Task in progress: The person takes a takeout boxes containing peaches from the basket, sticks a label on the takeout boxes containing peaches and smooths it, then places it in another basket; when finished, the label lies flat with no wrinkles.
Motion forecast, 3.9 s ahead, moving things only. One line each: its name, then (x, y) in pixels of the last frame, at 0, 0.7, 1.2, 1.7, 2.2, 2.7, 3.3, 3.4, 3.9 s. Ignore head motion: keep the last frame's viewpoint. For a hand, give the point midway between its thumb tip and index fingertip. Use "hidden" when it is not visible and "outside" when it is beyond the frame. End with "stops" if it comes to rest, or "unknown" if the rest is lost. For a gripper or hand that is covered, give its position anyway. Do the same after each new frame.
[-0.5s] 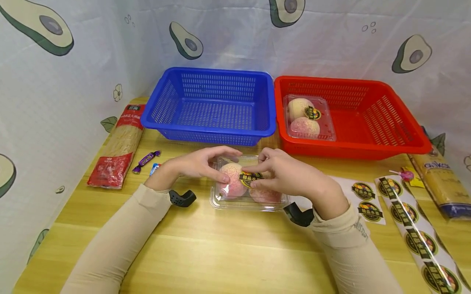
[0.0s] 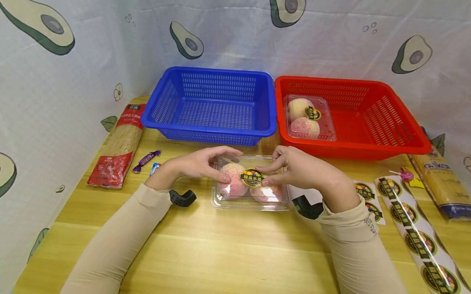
left hand: (244, 167) (245, 167) (244, 168) (244, 168) (219, 142) (158, 93) (167, 105) (168, 106) unknown
right hand: (269, 179) (252, 182) (267, 179) (274, 177) stops

